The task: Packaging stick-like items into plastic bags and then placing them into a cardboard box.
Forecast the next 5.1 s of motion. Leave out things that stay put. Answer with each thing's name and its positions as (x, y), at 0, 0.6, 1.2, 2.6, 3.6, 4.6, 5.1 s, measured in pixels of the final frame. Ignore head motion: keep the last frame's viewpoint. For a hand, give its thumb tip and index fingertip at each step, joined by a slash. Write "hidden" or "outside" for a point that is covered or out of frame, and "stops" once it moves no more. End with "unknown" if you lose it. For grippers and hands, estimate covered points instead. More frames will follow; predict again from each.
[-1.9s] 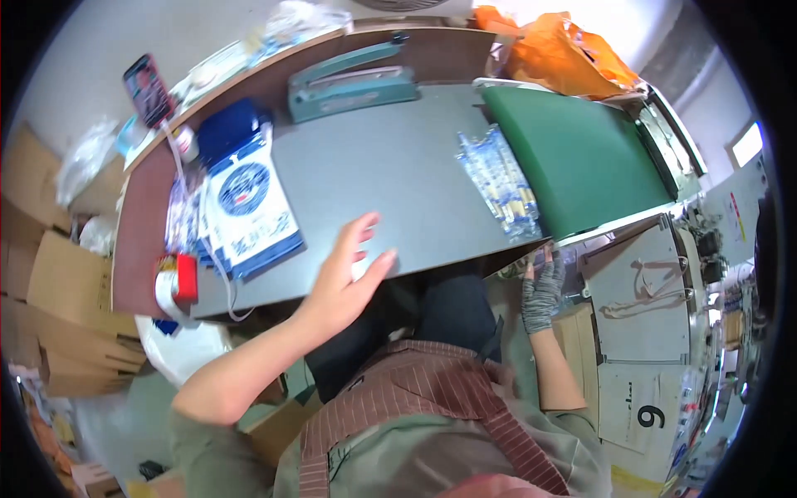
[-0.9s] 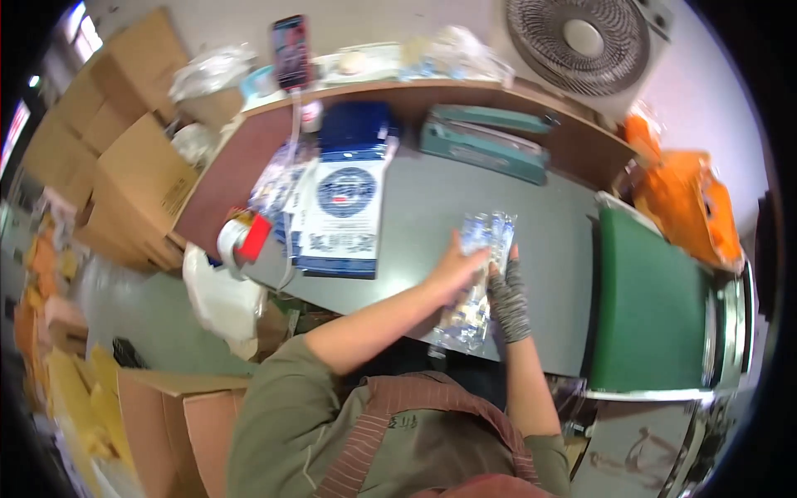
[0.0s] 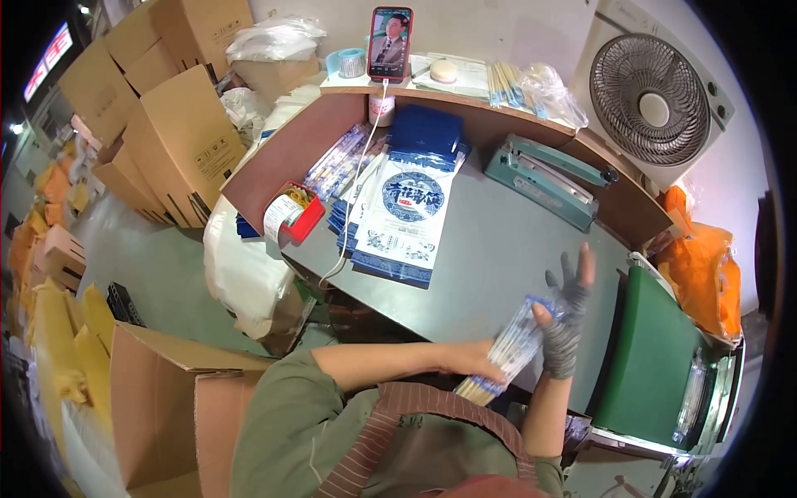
bundle of wrapped chopsticks: (506, 351) (486, 370) (486, 371) (458, 349) (543, 359) hidden hidden
blue and white plastic bag: (406, 214) (406, 214) (416, 209) (448, 255) (526, 267) (486, 242) (478, 247)
bundle of wrapped chopsticks: (689, 398) (689, 398) (689, 398) (689, 398) (689, 398) (689, 398) (600, 337)
left hand: (505, 380)/(521, 360) (385, 273)/(395, 259) (398, 252)/(398, 248) (445, 314)/(453, 298) (544, 340)/(552, 304) (475, 271)/(486, 269) (582, 331)/(576, 311)
right hand: (534, 309)/(567, 263) (500, 323)/(495, 327) (500, 326)/(496, 329) (463, 367)/(500, 333) (567, 315)/(558, 314) (630, 291)/(632, 290) (601, 343)/(616, 327)

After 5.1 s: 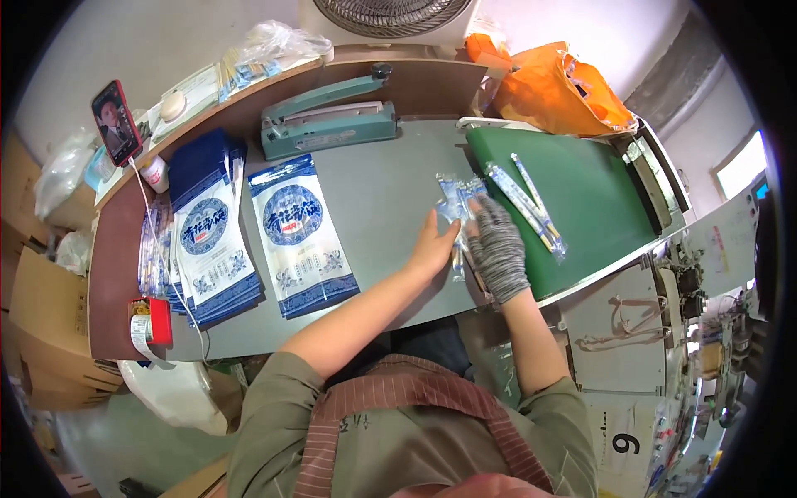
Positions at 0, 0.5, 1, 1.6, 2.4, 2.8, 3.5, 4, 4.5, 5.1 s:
bundle of wrapped chopsticks: (463, 227) (456, 232) (419, 233) (400, 249) (348, 362) (351, 357) (394, 368) (427, 347) (408, 367) (392, 362)
blue and white plastic bag: (209, 239) (209, 239) (209, 239) (209, 239) (209, 239) (209, 244) (282, 222) (357, 231) (378, 272) (386, 263)
left hand: (453, 225)/(437, 210) (449, 206)/(439, 196) (412, 187)/(397, 191) (451, 256)/(433, 203) (233, 309)/(227, 291) (227, 292)/(226, 284) (340, 246)/(336, 251) (385, 290)/(394, 272) (393, 361)/(408, 344) (363, 333)/(365, 322)
right hand: (479, 224)/(484, 198) (464, 219)/(481, 208) (423, 206)/(436, 192) (417, 227)/(433, 165) (366, 286)/(360, 283) (370, 282)/(364, 281) (403, 290)/(394, 287) (404, 289)/(396, 280) (408, 374)/(409, 349) (426, 330)/(418, 306)

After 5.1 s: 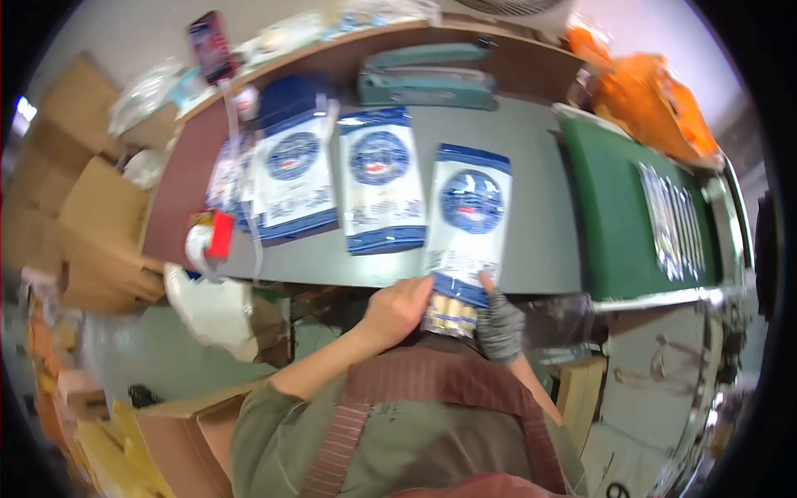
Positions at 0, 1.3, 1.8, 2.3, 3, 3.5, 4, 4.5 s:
blue and white plastic bag: (381, 179) (381, 179) (376, 212) (190, 358) (306, 483) hidden hidden hidden
blue and white plastic bag: (467, 224) (383, 167) (430, 226) (197, 399) (278, 467) hidden hidden hidden
bundle of wrapped chopsticks: (670, 224) (670, 224) (670, 224) (670, 224) (670, 224) (670, 224) (670, 224) (536, 213)
left hand: (427, 287)/(432, 276) (376, 244)/(384, 216) (431, 281)/(427, 270) (175, 437)/(190, 397) (287, 476)/(296, 469) (120, 412)/(104, 382) (513, 231)/(500, 198) (517, 206)/(502, 165)
right hand: (486, 304)/(485, 277) (433, 235)/(426, 213) (470, 195)/(424, 200) (182, 361)/(188, 349) (278, 437)/(266, 436) (236, 431)/(201, 431) (557, 289)/(586, 276) (488, 263)/(505, 226)

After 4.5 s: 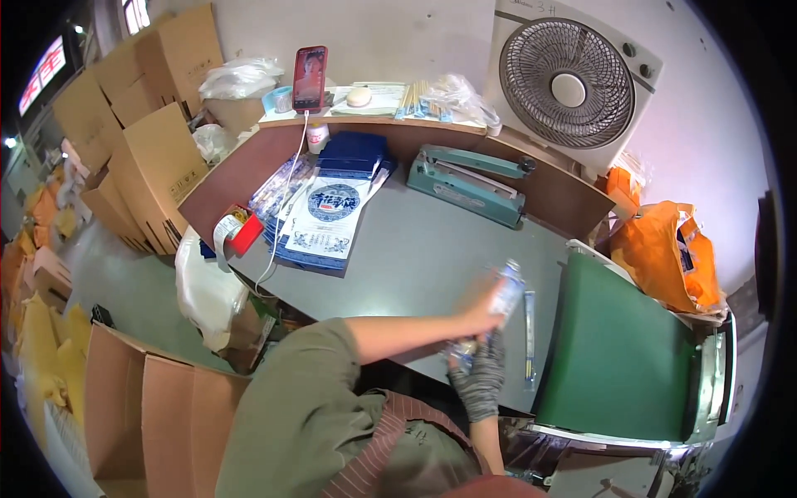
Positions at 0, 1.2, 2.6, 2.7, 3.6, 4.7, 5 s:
bundle of wrapped chopsticks: (488, 314) (415, 206) (308, 303) (312, 304) (386, 379) (351, 372) (352, 369)
blue and white plastic bag: (326, 217) (326, 217) (333, 215) (333, 215) (395, 270) (409, 278) (400, 286)
left hand: (503, 319)/(503, 278) (479, 302)/(460, 211) (319, 252)/(311, 249) (321, 249)/(313, 248) (419, 326)/(420, 318) (385, 331)/(388, 328) (388, 348)/(395, 340)
right hand: (454, 358)/(482, 332) (457, 258)/(478, 239) (401, 308)/(400, 314) (403, 308)/(402, 313) (447, 336)/(433, 346) (388, 331)/(391, 325) (384, 359)/(398, 347)

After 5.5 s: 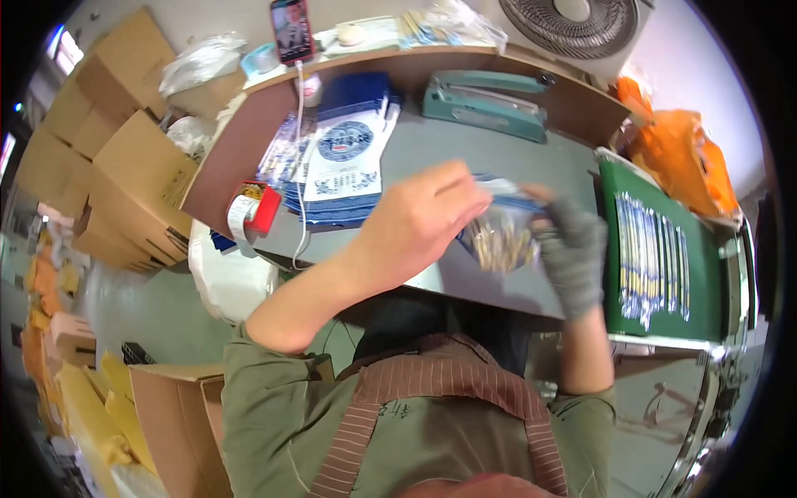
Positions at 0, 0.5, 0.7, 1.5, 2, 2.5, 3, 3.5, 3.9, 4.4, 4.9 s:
blue and white plastic bag: (492, 214) (497, 193) (508, 135) (442, 187) stops
bundle of wrapped chopsticks: (651, 259) (651, 259) (651, 259) (559, 226) (528, 225) (573, 153) (515, 311) (472, 308) (472, 307) (476, 312) (506, 332)
blue and white plastic bag: (344, 157) (344, 157) (344, 157) (344, 157) (344, 157) (344, 157) (344, 157) (344, 157) (343, 157) (357, 187) (490, 200)
left hand: (476, 213)/(481, 201) (493, 170)/(480, 146) (483, 109)/(468, 93) (548, 223)/(536, 209) (522, 180)/(511, 173) (547, 196)/(534, 165) (518, 332)/(529, 322) (335, 230)/(337, 212) (348, 222)/(344, 199) (346, 257)/(347, 245) (496, 258)/(498, 255)
right hand: (528, 222)/(522, 196) (540, 121)/(521, 110) (567, 78)/(550, 54) (562, 253)/(582, 235) (563, 221)/(573, 228) (541, 172)/(564, 148) (532, 248)/(558, 206) (474, 248)/(469, 253) (473, 249)/(470, 252) (483, 251)/(479, 257) (528, 278)/(519, 278)

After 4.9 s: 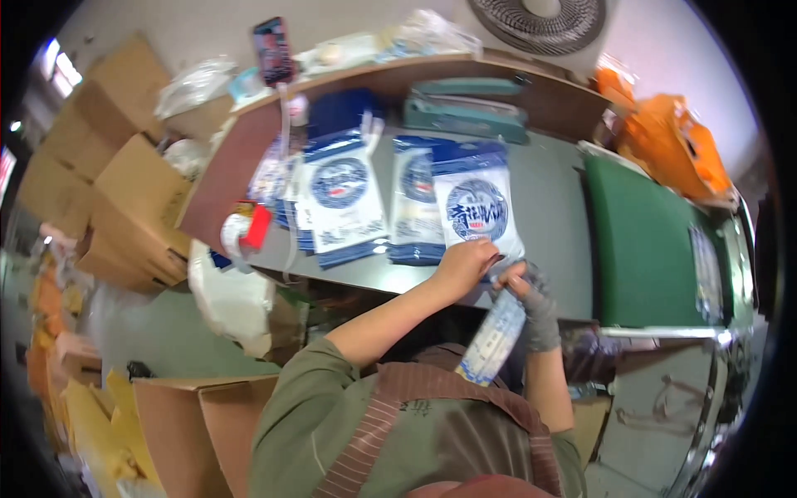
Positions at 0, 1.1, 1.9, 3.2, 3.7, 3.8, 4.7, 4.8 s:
blue and white plastic bag: (417, 202) (417, 202) (417, 202) (417, 202) (417, 202) (417, 202) (383, 253) (381, 277)
bundle of wrapped chopsticks: (494, 335) (492, 328) (474, 362) hidden hidden hidden hidden hidden
blue and white plastic bag: (476, 207) (506, 214) (507, 263) (430, 184) (430, 181) (430, 183) (438, 258) (431, 276)
left hand: (485, 263)/(486, 260) (495, 261)/(497, 256) (479, 339)/(493, 334) (411, 256)/(420, 230) (419, 204)/(428, 195) (413, 234)/(420, 222) (473, 303)/(483, 288) (481, 370)/(475, 359)
right hand: (512, 279)/(505, 281) (498, 284)/(502, 273) (484, 358)/(491, 342) (460, 246)/(452, 231) (499, 244)/(492, 241) (500, 246)/(497, 238) (501, 215)/(438, 229) (442, 240)/(394, 269)

